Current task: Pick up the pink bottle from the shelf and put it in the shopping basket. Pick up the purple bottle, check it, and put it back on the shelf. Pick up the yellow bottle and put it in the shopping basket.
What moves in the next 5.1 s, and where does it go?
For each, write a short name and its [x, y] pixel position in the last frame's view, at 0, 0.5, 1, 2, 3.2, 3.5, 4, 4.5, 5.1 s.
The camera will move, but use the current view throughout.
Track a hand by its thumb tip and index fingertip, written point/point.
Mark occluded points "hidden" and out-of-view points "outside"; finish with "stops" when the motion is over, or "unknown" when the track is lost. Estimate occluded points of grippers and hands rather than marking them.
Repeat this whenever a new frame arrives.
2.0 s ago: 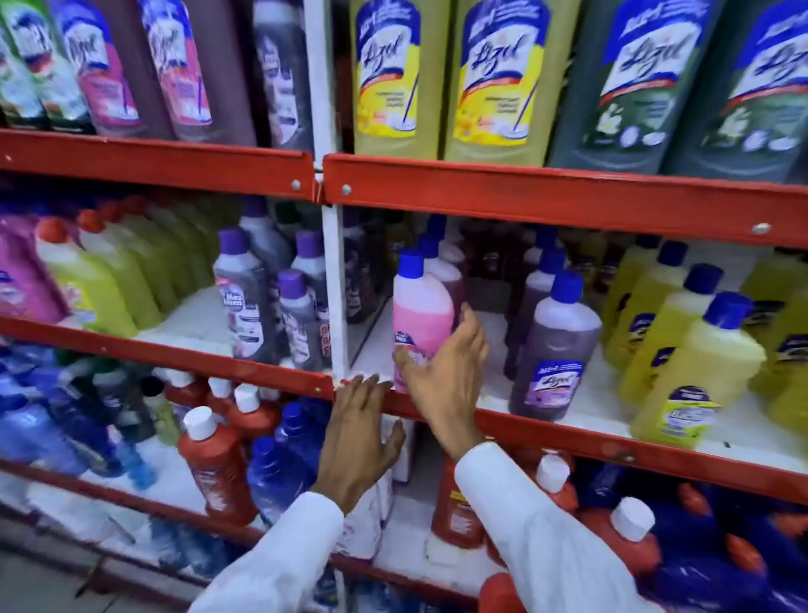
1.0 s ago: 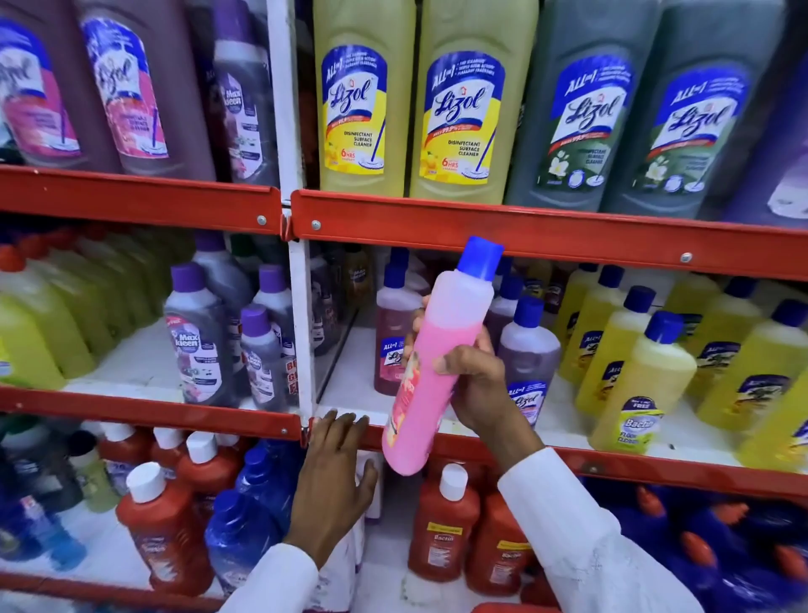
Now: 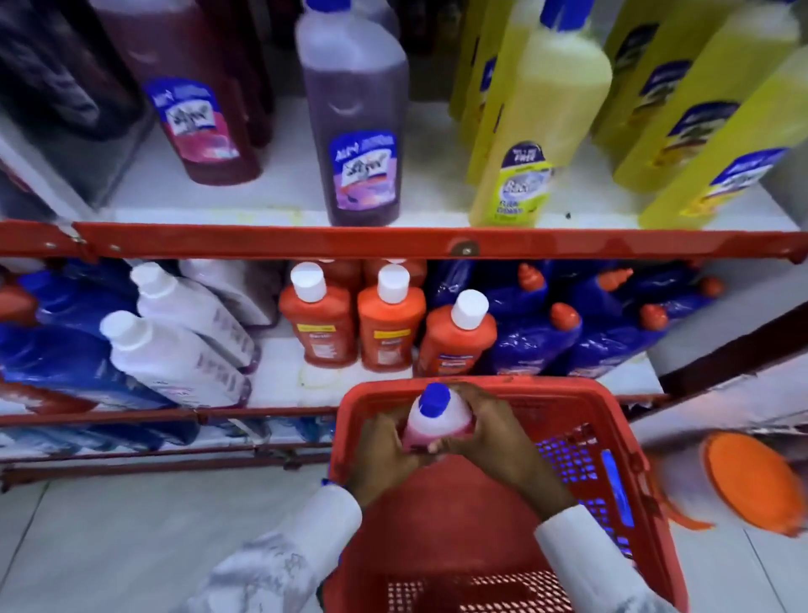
pink bottle with blue cap: [437, 418] [426, 437] [424, 445] stops
purple Lizol bottle: [357, 116] [357, 116] [357, 116] [365, 105] [362, 94] [350, 107] [349, 113] [347, 123] [347, 123]
yellow Bactin bottle: [540, 124] [540, 124] [540, 124] [540, 124] [540, 124] [540, 124] [540, 124] [542, 114] [598, 96]
left hand: [443, 460]/[431, 414] [422, 458]/[408, 439] [379, 407]/[400, 369] [303, 263]/[300, 221] [309, 263]/[306, 222] [307, 260]/[304, 223] [316, 258]/[307, 219] [442, 252]/[445, 213] [447, 257]/[456, 219]
right hand: [428, 454]/[433, 397] [429, 455]/[425, 427] [439, 399]/[429, 389] [306, 119]/[391, 59] [288, 73]/[395, 47] [276, 88]/[384, 57] [275, 108]/[393, 57] [502, 141]/[591, 115] [577, 94]/[569, 74]

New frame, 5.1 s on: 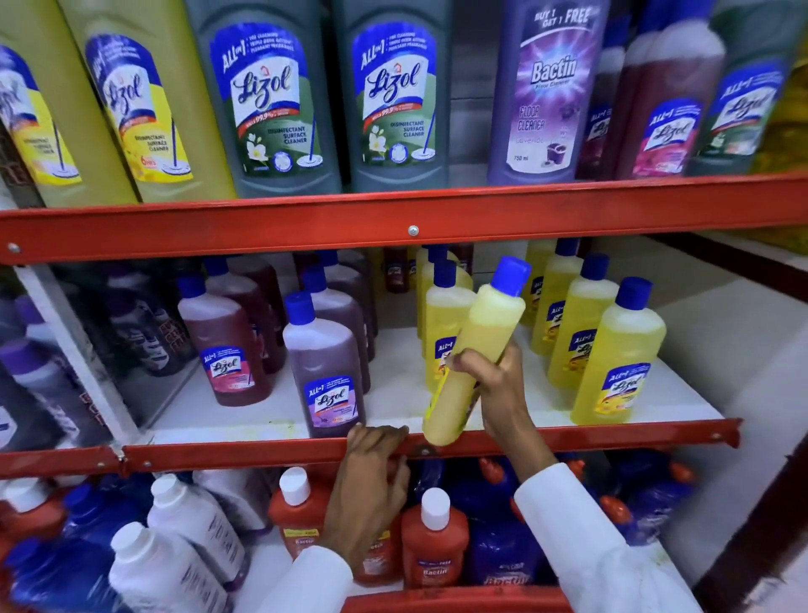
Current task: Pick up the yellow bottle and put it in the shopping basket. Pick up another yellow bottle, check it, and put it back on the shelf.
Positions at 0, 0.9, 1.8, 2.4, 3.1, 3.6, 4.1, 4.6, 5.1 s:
yellow Bactin bottle: [472, 354] [477, 411] outside outside hidden hidden hidden hidden hidden
yellow Lizol bottle: [619, 355] [619, 355] [619, 355] [619, 355] [615, 351] [680, 328] [659, 356] [650, 335] [617, 353]
left hand: [403, 461]/[409, 429] [493, 486]/[475, 448] outside [494, 599]/[513, 577] [535, 461]/[530, 419] [532, 466]/[532, 421] stops
right hand: [449, 360]/[456, 339] [435, 426]/[498, 377] outside [547, 571]/[535, 556] [583, 364]/[639, 327] [677, 346]/[662, 309] [612, 371]/[707, 322] [616, 338]/[681, 315] [582, 363]/[646, 335]

